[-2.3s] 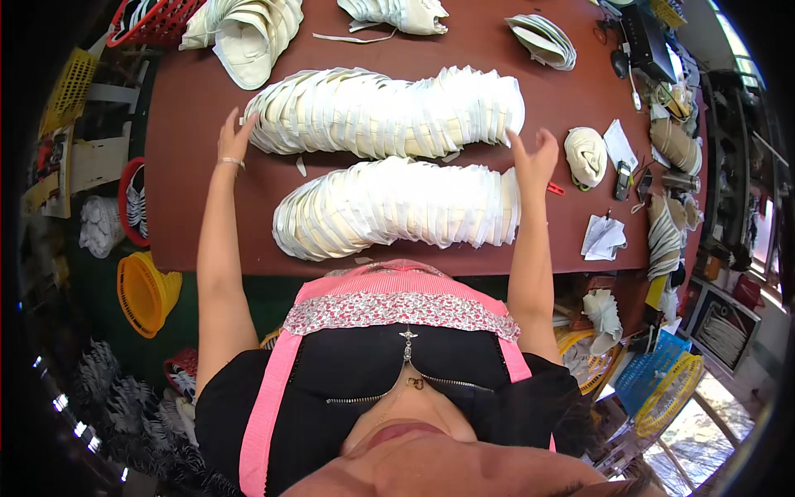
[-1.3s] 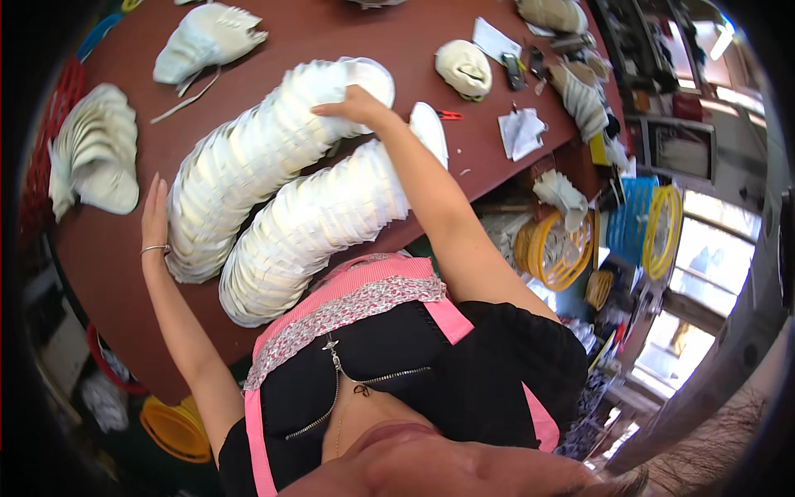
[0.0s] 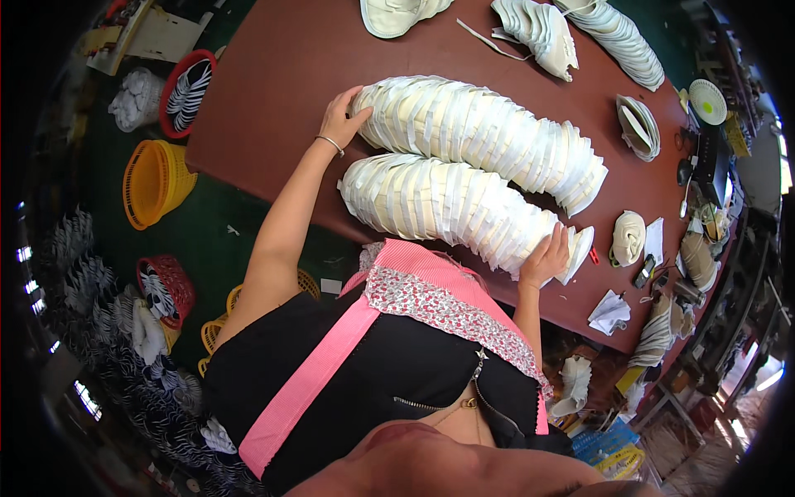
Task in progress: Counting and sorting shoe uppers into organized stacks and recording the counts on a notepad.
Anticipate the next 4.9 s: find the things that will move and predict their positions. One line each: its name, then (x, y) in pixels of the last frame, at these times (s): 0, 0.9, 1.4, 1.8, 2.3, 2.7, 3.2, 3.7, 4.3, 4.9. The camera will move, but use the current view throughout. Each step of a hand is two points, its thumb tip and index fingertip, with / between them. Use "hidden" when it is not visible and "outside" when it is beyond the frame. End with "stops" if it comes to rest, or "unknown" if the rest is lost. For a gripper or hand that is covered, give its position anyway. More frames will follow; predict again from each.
left hand: (368, 109)/(359, 88) (402, 120)/(400, 93) (411, 114)/(448, 108) (463, 115)/(449, 101) (459, 115)/(476, 117) (484, 137)/(469, 108) (491, 137)/(515, 135) (517, 144)/(553, 136) (569, 157)/(545, 135) (556, 158)/(576, 154)
right hand: (548, 237)/(559, 224) (546, 239)/(558, 226) (543, 239)/(555, 226) (538, 237)/(553, 225) (531, 234)/(549, 223) (525, 234)/(545, 221) stops

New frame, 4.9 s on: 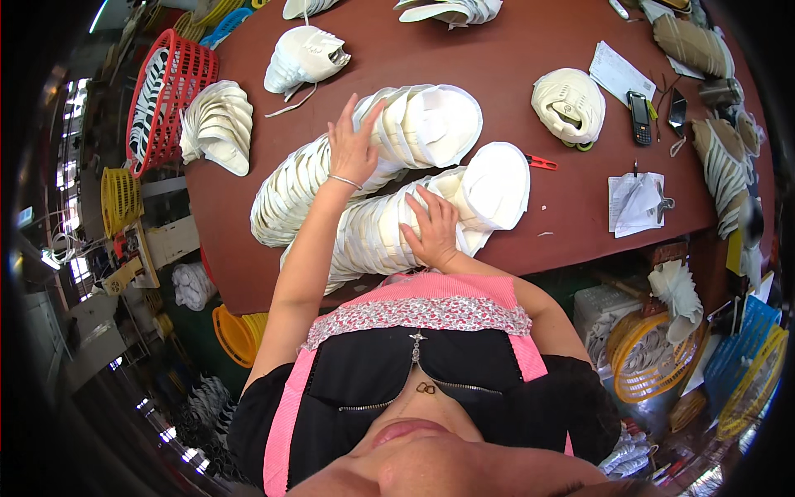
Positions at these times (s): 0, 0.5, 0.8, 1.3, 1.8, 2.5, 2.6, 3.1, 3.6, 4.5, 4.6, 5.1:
long stack of white shoe uppers: (395, 230) (397, 227) (397, 231) (392, 216) (371, 223) (370, 225) (372, 228) (378, 227) (385, 227) (389, 225) stops
left hand: (370, 141)/(380, 117) (378, 143)/(385, 134) (380, 140)/(386, 131) (297, 182)/(294, 162) (302, 270)/(289, 259) (312, 259)/(294, 248) (312, 260)/(294, 241) (325, 242)/(309, 235) (326, 239)/(341, 221) (365, 239)/(370, 221) (375, 233)/(372, 211) (396, 229)/(410, 226)
right hand: (405, 228)/(412, 196) (403, 227)/(409, 196) (413, 226)/(420, 191) (471, 190)/(469, 185) (475, 186)/(485, 187) (478, 197)/(488, 196) (479, 199)/(488, 198) (476, 205)/(485, 199) (471, 210)/(478, 201) (464, 211)/(470, 207) stops

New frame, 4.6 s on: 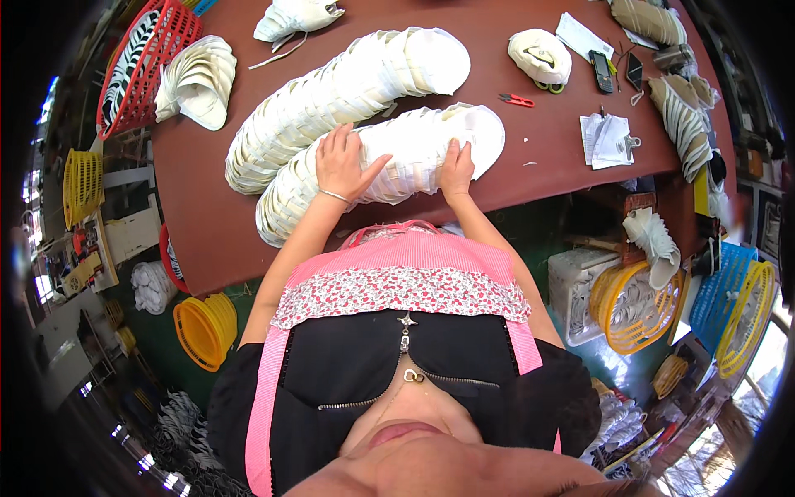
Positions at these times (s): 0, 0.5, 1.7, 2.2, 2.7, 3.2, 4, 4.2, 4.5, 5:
long stack of white shoe uppers: (375, 162) (379, 160) (380, 158) (381, 145) (374, 149) (374, 149) (408, 140) (406, 135) (424, 128) (440, 121)
small cream shoe upper bundle: (539, 57) (539, 57) (539, 57) (539, 57) (539, 57) (539, 57) (539, 54) (566, 19) outside (599, 6)
tan fabric strip: hidden hidden hidden hidden (539, 210) (458, 247) (474, 200) (469, 200) (481, 191) (515, 129)
left hand: (367, 159)/(365, 135) (390, 153)/(405, 148) (392, 144)/(398, 131) (380, 119)/(386, 109) (454, 196)/(450, 190) (331, 191)/(338, 188) (408, 147)/(420, 151) (405, 149)/(410, 149) (425, 137)/(434, 141) (527, 130)/(512, 110)
right hand: (453, 142)/(456, 143) (449, 144)/(455, 143) (418, 160)/(417, 162) (578, 173)/(584, 173) (489, 231)/(486, 228) (526, 248)/(520, 250) (523, 79)/(523, 70) (568, 52)/(569, 43) (595, 21)/(593, 12) (522, 125)/(517, 139)

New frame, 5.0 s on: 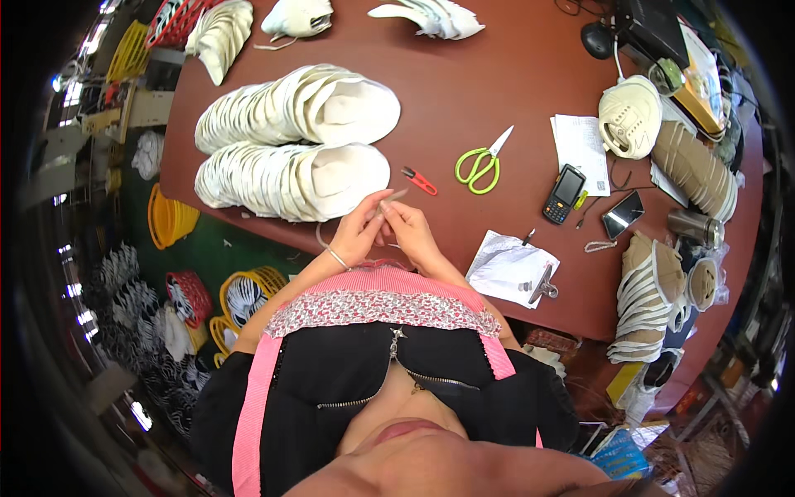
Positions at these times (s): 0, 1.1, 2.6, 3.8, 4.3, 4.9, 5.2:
long stack of white shoe uppers: (288, 180) (267, 181) (236, 175) stops
short stack of white shoe uppers: hidden hidden (320, 200) (359, 223) (359, 232) (354, 206) (348, 199)
tan fabric strip: (373, 211) (349, 247) hidden hidden hidden hidden (362, 234)
left hand: (382, 218)/(386, 191) (267, 183)/(262, 171) (256, 217)/(273, 210) (268, 209)/(300, 210) (285, 210)/(313, 221) (297, 184)/(315, 190) (280, 177)/(296, 178)
right hand: (384, 210)/(374, 220) (326, 194)/(330, 188) (307, 210)/(311, 198) (311, 251)/(330, 216) (330, 233)/(344, 228) (324, 201)/(346, 193) (326, 193)/(348, 183)

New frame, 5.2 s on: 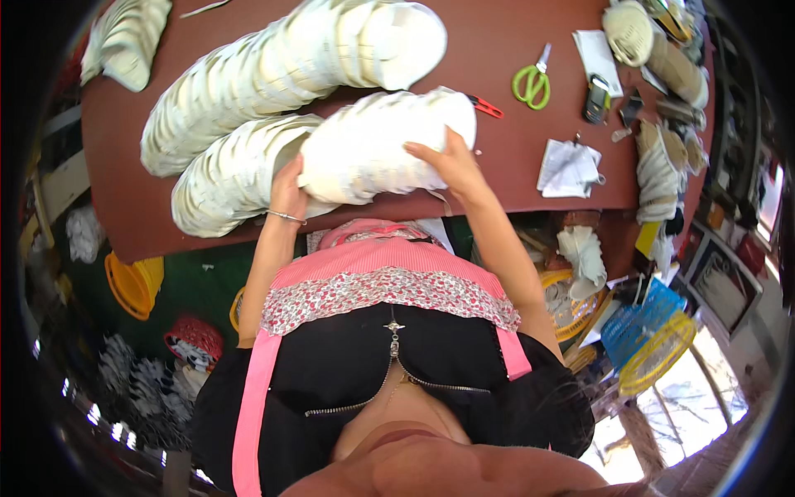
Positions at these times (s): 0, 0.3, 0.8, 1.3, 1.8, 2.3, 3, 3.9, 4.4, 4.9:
short stack of white shoe uppers: (388, 147) (376, 138) (356, 145) (396, 143) stops
clear ballpoint pen: (576, 139) (576, 139) (576, 139) (571, 169) (588, 181) (586, 175) (583, 175) (583, 174) (583, 176) hidden
left hand: (298, 152)/(313, 147) (284, 156)/(273, 150) (289, 167)/(275, 154) (522, 183)/(537, 163) (530, 186)/(542, 163) stops
right hand: (405, 145)/(413, 126) (402, 129)/(430, 116) (546, 169)/(552, 167) (558, 141)/(565, 134) (549, 163)/(564, 161) (558, 158)/(562, 159) (552, 155)/(556, 167) (557, 158)/(558, 169) (556, 158)/(558, 169) (562, 150)/(568, 134)

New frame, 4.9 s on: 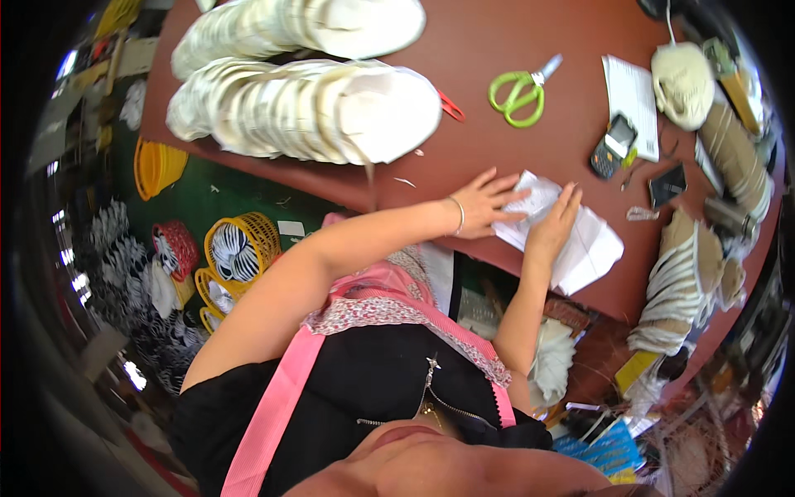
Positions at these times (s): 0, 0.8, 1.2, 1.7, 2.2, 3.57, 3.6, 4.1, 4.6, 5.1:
long stack of white shoe uppers: (199, 102) (199, 102) (211, 98) (211, 98) (194, 100) (194, 107) (198, 107) (158, 109) stops
tan fabric strip: (368, 168) (315, 66) hidden hidden hidden hidden hidden hidden hidden hidden
white notepad with clip: (553, 231) (534, 221) stops
left hand: (493, 231)/(524, 217) (240, 171)/(244, 165) (196, 119)/(194, 116) (204, 108)/(217, 110) (192, 128)/(209, 132) (204, 111)/(201, 102) (207, 112)/(204, 106) (187, 118)/(204, 109) (191, 122)/(214, 119) (192, 131)/(218, 126)
right hand: (555, 208)/(567, 186) (321, 68)/(326, 59) (264, 110)/(266, 108) (246, 109)/(256, 82) (255, 74)/(271, 76) (215, 111)/(238, 93) (215, 112)/(237, 93) (234, 100)/(238, 104) (232, 124)/(236, 128) (229, 119)/(240, 122)

